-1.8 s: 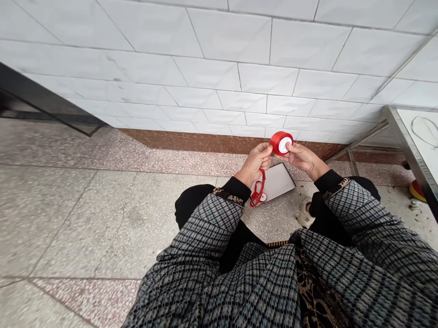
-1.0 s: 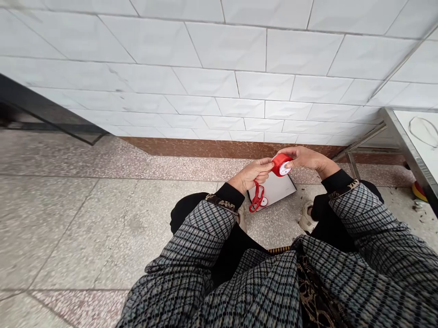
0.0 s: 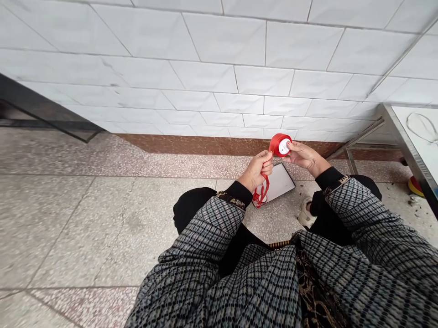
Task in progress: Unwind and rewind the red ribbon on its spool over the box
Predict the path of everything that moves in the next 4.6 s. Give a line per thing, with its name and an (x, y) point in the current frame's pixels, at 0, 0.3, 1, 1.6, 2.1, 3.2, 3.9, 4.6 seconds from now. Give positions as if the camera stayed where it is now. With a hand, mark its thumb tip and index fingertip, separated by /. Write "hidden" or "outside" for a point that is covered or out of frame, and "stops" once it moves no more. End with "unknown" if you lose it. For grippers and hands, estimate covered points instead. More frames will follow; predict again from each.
red ribbon on a white spool: (281, 145) (281, 146) (278, 145) (277, 150) (287, 157) (284, 152) (287, 146) (282, 150)
left hand: (278, 150)/(264, 158) (268, 146)/(257, 155) (277, 147)/(265, 157) (275, 152)/(269, 153) (277, 158)/(267, 162) (280, 156)/(274, 167) (275, 149)/(272, 162) (282, 154)/(277, 154)
right hand: (284, 144)/(283, 142) (281, 144)/(282, 143) (279, 143)/(279, 142) (281, 149)/(275, 146) (286, 163)/(282, 152) (289, 152)/(282, 147) (291, 146)/(287, 145) (286, 148)/(280, 148)

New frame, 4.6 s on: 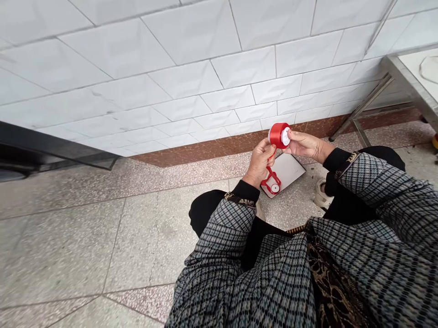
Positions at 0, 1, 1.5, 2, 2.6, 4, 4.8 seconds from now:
left hand: (281, 140)/(276, 140) (277, 141)/(273, 154) (279, 140)/(276, 154) (277, 137)/(275, 153) (276, 137)/(272, 147) (279, 142)/(272, 151) (277, 137)/(276, 146)
right hand: (284, 133)/(279, 134) (292, 137)/(284, 131) (288, 132)/(283, 131) (287, 131)/(280, 132) (287, 130)/(281, 132) (290, 142)/(284, 131) (287, 133)/(279, 125)

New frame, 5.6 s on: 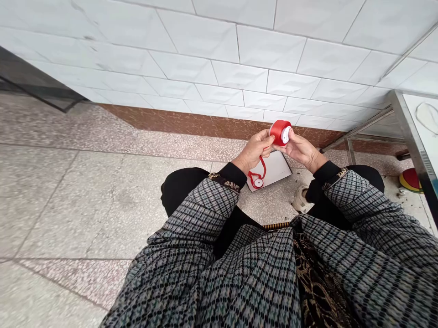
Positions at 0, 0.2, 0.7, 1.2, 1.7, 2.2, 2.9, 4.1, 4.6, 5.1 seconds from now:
red ribbon on a white spool: (281, 133) (281, 143) (285, 139) (285, 137) (289, 130) (282, 131) (280, 148) (287, 137) (289, 134) (284, 135)
left hand: (281, 133)/(274, 136) (279, 143)/(270, 145) (277, 136)/(263, 146) (276, 132)/(268, 144) (278, 135)/(273, 143) (279, 134)/(270, 132) (280, 151)/(274, 149) (275, 135)/(263, 146) (279, 143)/(273, 148) (277, 138)/(269, 147)
right hand: (287, 127)/(278, 130) (284, 144)/(276, 134) (288, 142)/(280, 134) (287, 137)/(281, 131) (294, 129)/(289, 130) (284, 128)/(283, 127) (282, 153)/(275, 141) (289, 141)/(280, 129) (292, 136)/(286, 130) (288, 136)/(284, 131)

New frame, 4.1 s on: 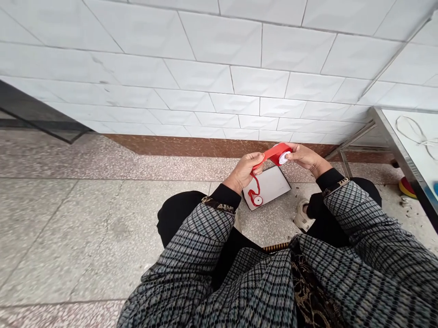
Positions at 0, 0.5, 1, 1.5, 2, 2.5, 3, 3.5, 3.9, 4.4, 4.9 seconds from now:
red ribbon on a white spool: (282, 154) (284, 151) (280, 152) (279, 149) (282, 149) (289, 162) (291, 151) (295, 144) (291, 143) (294, 140) (286, 143)
left hand: (270, 153)/(260, 165) (275, 160)/(270, 165) (273, 156)/(266, 164) (274, 153)/(266, 160) (280, 151)/(277, 150) (287, 162)/(283, 162) (278, 154)/(273, 160) (278, 155)/(272, 162) (280, 157)/(273, 163) (277, 155)/(272, 160) (282, 152)/(281, 143)
right hand: (285, 157)/(275, 146) (286, 153)/(282, 147) (283, 153)/(280, 148) (283, 151)/(280, 148) (285, 149)/(284, 149) (291, 169)/(285, 158) (293, 154)/(285, 146) (298, 148)/(289, 141) (295, 146)/(286, 137) (297, 146)/(293, 132) (291, 144)/(284, 142)

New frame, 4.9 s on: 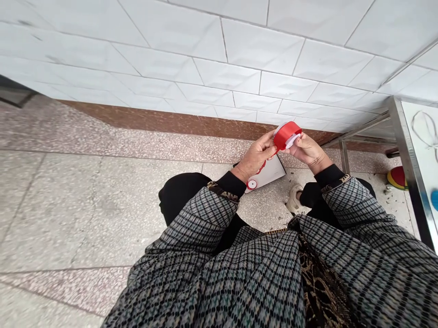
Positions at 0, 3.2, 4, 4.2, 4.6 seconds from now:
red ribbon on a white spool: (288, 136) outside (383, 130) (376, 127) (377, 119)
left hand: (283, 147)/(282, 134) (238, 86)/(235, 78) (382, 117)/(349, 128) (360, 123)/(340, 124) (305, 111)/(290, 119)
right hand: (295, 139)/(286, 134) (421, 101)/outside (365, 144)/(353, 122) (355, 143)/(348, 117) (361, 128)/(351, 113)

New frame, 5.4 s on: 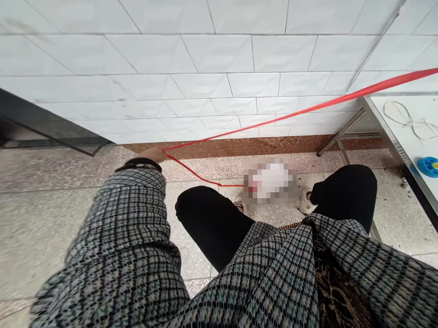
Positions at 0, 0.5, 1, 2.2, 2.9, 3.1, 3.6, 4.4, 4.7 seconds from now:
red ribbon on a white spool: (375, 82) (397, 69) (340, 84) (283, 146) (286, 151) (284, 152) (286, 146) (286, 138) (283, 137)

